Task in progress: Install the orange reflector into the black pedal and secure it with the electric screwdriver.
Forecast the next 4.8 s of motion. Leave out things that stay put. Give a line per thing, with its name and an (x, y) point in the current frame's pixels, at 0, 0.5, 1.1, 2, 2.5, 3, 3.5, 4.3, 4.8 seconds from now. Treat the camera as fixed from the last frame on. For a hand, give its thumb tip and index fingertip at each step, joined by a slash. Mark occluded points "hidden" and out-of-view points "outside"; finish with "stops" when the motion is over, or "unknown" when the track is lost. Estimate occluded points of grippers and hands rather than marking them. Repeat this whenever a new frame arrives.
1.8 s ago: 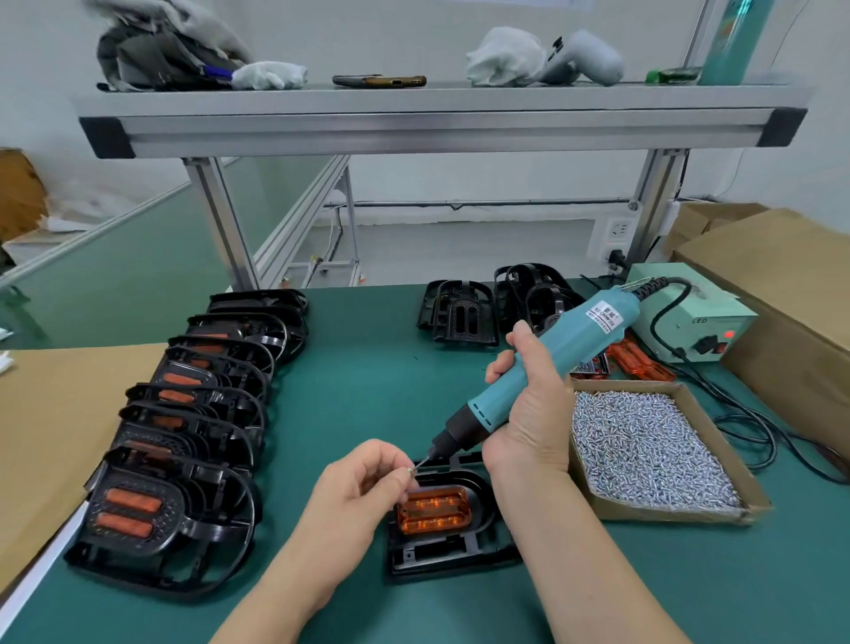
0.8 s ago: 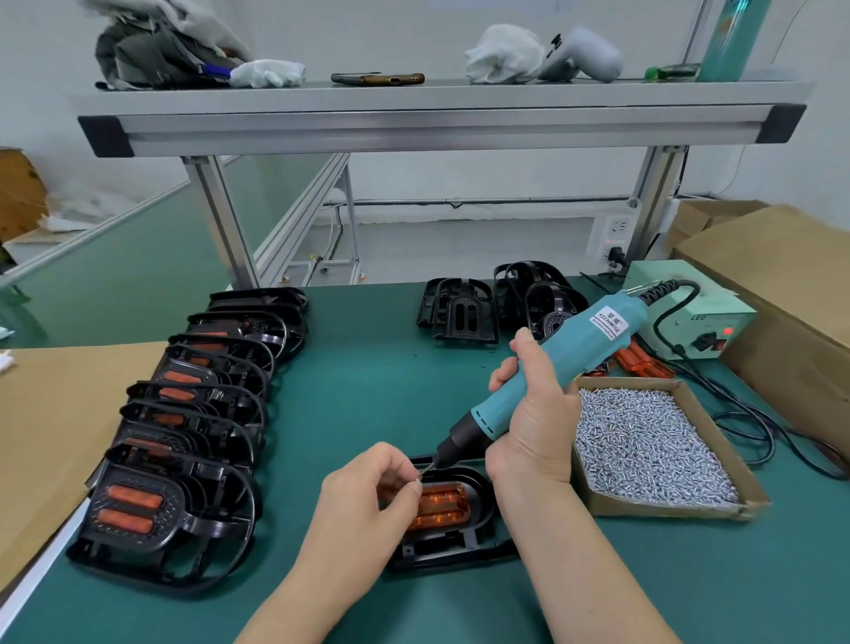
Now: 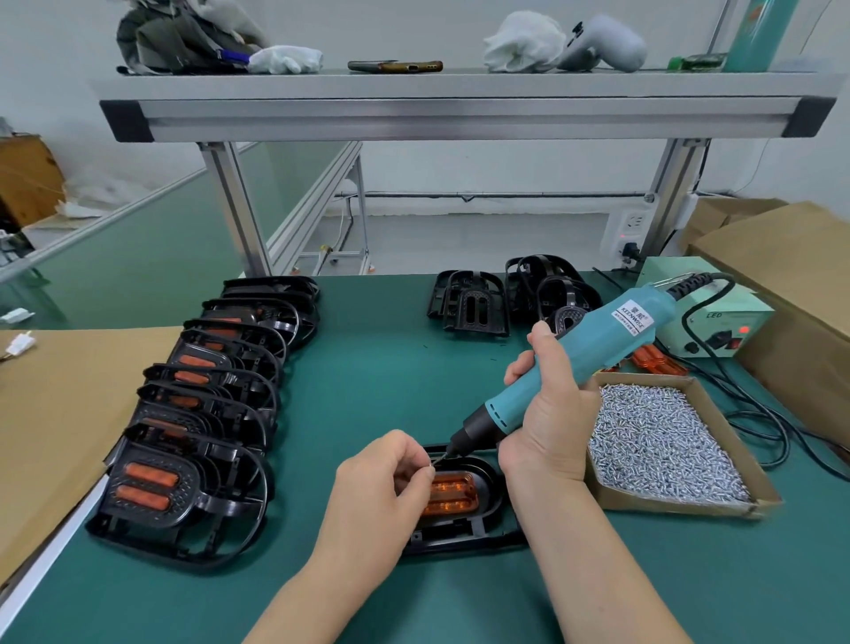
teal electric screwdriver: (564, 364) (586, 366) (563, 353) (534, 351) (548, 353) (597, 347) (614, 373) stops
left hand: (424, 470)/(428, 477) (438, 478)/(443, 443) (451, 500)/(464, 491) (452, 498)/(462, 490) (454, 500)/(465, 490) (452, 500)/(463, 488) (453, 500)/(464, 487) (450, 507)/(463, 492) (453, 505)/(461, 484)
right hand: (531, 324)/(544, 342) (556, 325)/(570, 340) (512, 335)/(525, 353) (484, 339)/(497, 367) (499, 341)/(511, 361) (614, 308)/(590, 321) (603, 351)/(607, 357) (588, 426)/(593, 416) (606, 407)/(602, 417)

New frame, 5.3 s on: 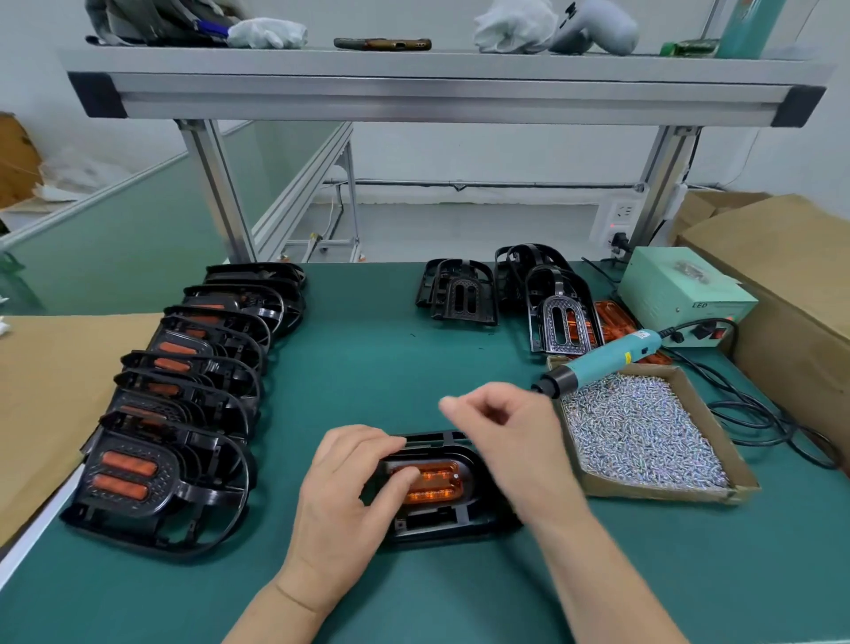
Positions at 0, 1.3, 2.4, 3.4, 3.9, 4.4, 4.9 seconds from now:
teal electric screwdriver: (600, 361) (593, 363) (507, 346) (489, 351) (495, 351) (491, 349) (502, 349)
small silver screw: (442, 402) (397, 452) (377, 449) (374, 442) (377, 439) (384, 446) (390, 451)
left hand: (408, 462)/(399, 443) (389, 453)/(396, 459) (359, 439)/(372, 460) (356, 437)/(373, 450) (363, 442)/(379, 452) (375, 449)/(382, 452) (385, 454)/(386, 457)
right hand: (438, 400)/(447, 413) (597, 348)/(616, 360) (471, 310)/(489, 319) (462, 308)/(479, 322) (469, 310)/(482, 321) (462, 309)/(478, 325) (470, 310)/(486, 328)

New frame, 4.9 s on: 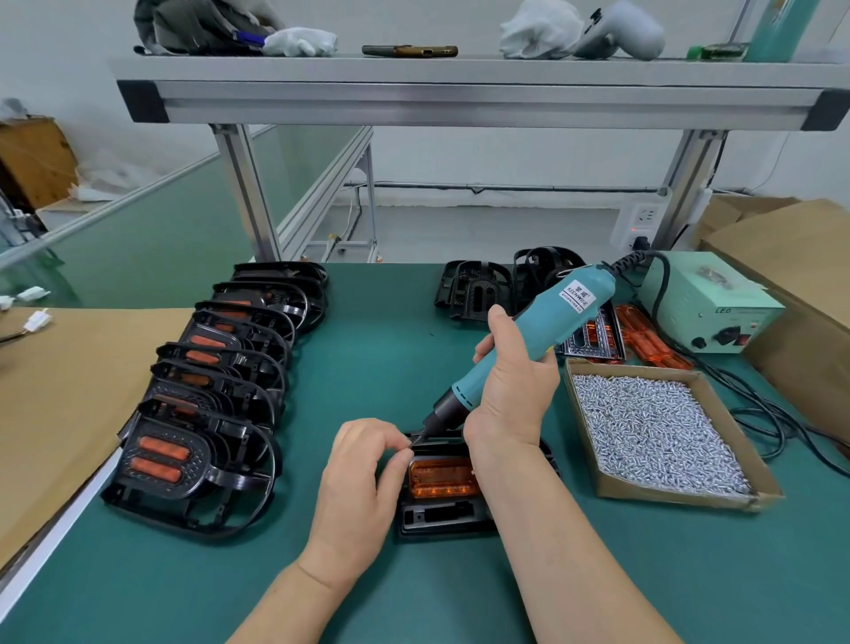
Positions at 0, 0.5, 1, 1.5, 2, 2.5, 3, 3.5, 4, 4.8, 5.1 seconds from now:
teal electric screwdriver: (522, 348) (497, 326) (465, 335) (460, 335) (447, 340) (477, 338) (549, 346) (618, 360) (622, 373) stops
black pedal with orange reflector: (471, 483) (471, 483) (469, 484) (470, 483) (471, 485) (466, 486) (464, 487) (471, 484) (476, 482) (467, 449) (450, 425)
small silver screw: (410, 445) (426, 461) hidden hidden hidden hidden hidden hidden hidden hidden hidden
left hand: (406, 448)/(406, 451) (379, 451)/(399, 407) (403, 455)/(410, 416) (402, 456)/(412, 425) (399, 461)/(419, 437) (400, 457)/(415, 428) (396, 454)/(410, 425) (395, 456)/(410, 427) (453, 486)/(432, 411) (443, 532)/(413, 391) (440, 508)/(393, 378)
right hand: (491, 310)/(507, 328) (451, 304)/(469, 320) (418, 320)/(431, 334) (414, 328)/(428, 345) (394, 334)/(423, 362) (428, 323)/(439, 345) (528, 301)/(533, 318) (620, 329)/(610, 343) (623, 355)/(631, 366) (616, 366)/(658, 344) (541, 356)/(543, 351)

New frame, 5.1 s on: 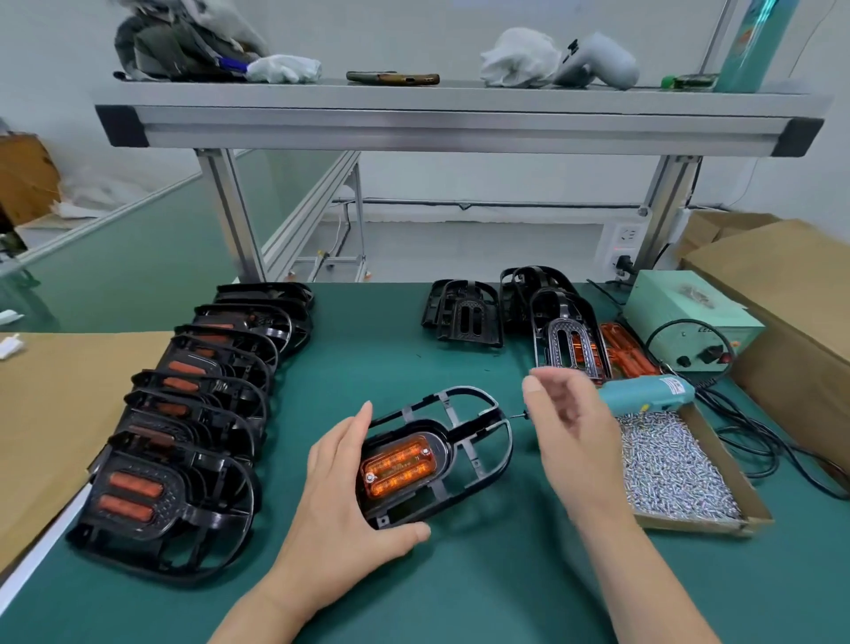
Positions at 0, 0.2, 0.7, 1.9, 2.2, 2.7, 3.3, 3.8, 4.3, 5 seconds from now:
black pedal with orange reflector: (433, 458) (426, 441) (414, 426) (371, 303) stops
black pedal frame: (470, 313) (470, 313) (470, 313) (470, 313) (470, 313) (457, 304) (425, 337) (382, 427) (382, 404) (427, 467)
left hand: (426, 541)/(376, 405) (423, 525)/(365, 396) (406, 492)/(360, 377) (365, 445)/(338, 391) (364, 445)/(338, 392) (362, 443)/(341, 393) (380, 444)/(338, 388) (377, 437)/(359, 432) (359, 435)/(358, 442) (420, 502)/(395, 414)
right hand: (526, 380)/(528, 375) (464, 396)/(466, 403) (421, 363)/(426, 379) (417, 320)/(400, 317) (412, 305)/(431, 285) (460, 334)/(464, 305) (459, 298)/(451, 307) (358, 372)/(359, 376) (408, 384)/(400, 358) (429, 401)/(424, 391)

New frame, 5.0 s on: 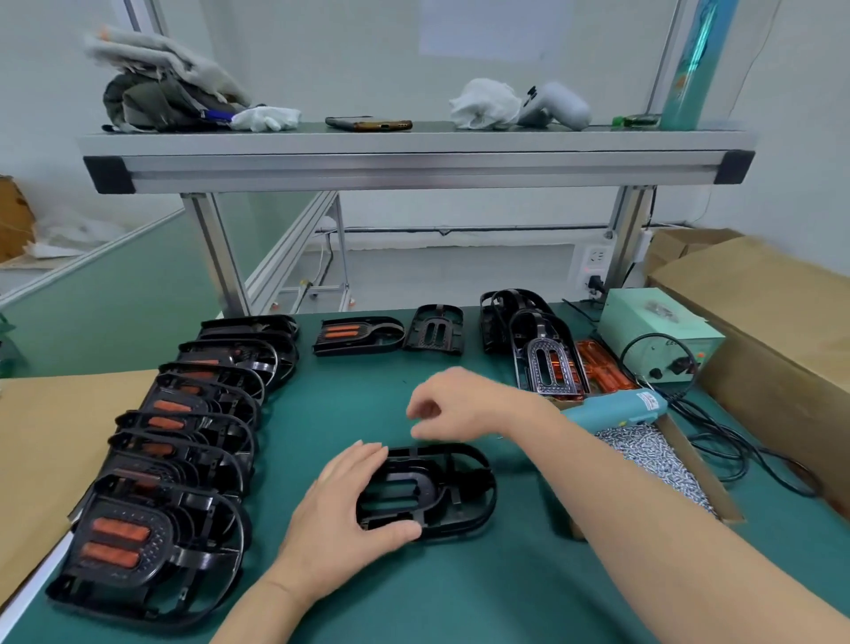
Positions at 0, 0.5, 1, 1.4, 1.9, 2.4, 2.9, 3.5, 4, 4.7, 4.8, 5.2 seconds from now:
black pedal frame: (418, 491) (433, 502) (435, 515) (434, 515) (434, 516) (433, 516) (428, 521) stops
orange reflector: hidden hidden hidden hidden (556, 328) (445, 389) (402, 440) (394, 451) (395, 450) (403, 502) (397, 510) (402, 513)
left hand: (414, 528)/(385, 441) (414, 521)/(403, 463) (410, 517)/(409, 481) (407, 510)/(409, 481) (404, 505)/(409, 480) (399, 498)/(395, 461) (390, 486)/(370, 424) (387, 481)/(374, 435) (387, 482)/(376, 439) (331, 453)/(358, 441) (331, 458)/(360, 451) (378, 483)/(388, 467)
right hand: (418, 426)/(413, 416) (608, 364)/(602, 361) (607, 371)/(604, 372) (602, 363)/(596, 354) (545, 336)/(530, 308) (447, 394)/(452, 363) (410, 455)/(416, 418) (403, 467)/(412, 431) (404, 466)/(413, 423) (428, 488)/(429, 492) (423, 494)/(424, 499) (424, 488)/(423, 490)

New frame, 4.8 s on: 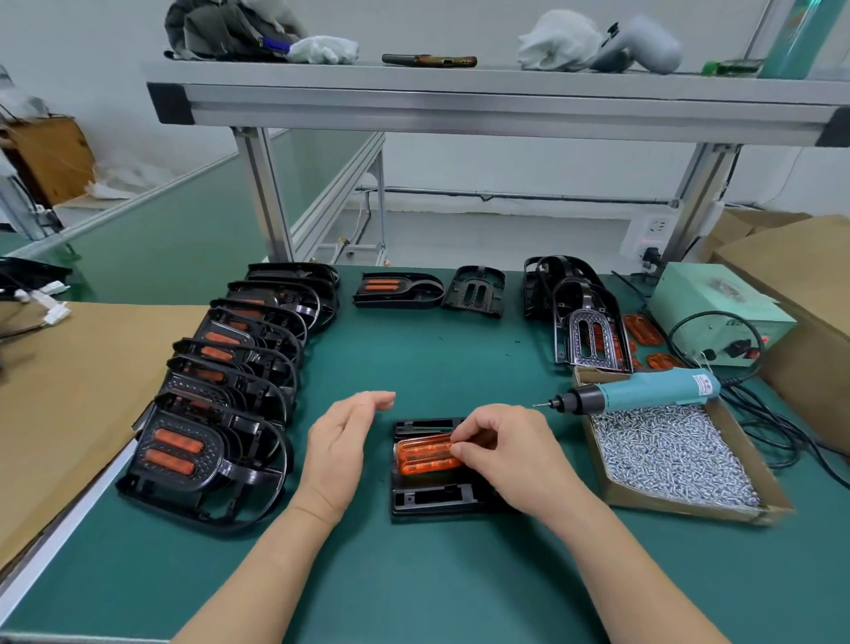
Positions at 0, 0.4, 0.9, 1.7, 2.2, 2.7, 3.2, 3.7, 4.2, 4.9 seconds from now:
teal electric screwdriver: (639, 390) (639, 390) (639, 390) (639, 390) (639, 390) (639, 390) (639, 390) (639, 383) (560, 339) (528, 337)
small silver screw: hidden hidden hidden hidden (599, 398) (409, 416) stops
left hand: (368, 400)/(395, 397) (410, 429)/(421, 415) (422, 448)/(435, 422) (417, 439)/(428, 420) (414, 427)/(415, 415) (402, 421)/(404, 416) (402, 418)/(399, 425) stops
right hand: (454, 444)/(455, 449) (455, 439)/(454, 441) (459, 441)/(456, 445) (614, 439)/(619, 441) (604, 396)/(606, 424) (412, 402)/(425, 439) (632, 383)/(661, 384) (637, 356)/(637, 369) (549, 295)/(546, 297) (504, 300)/(519, 309)

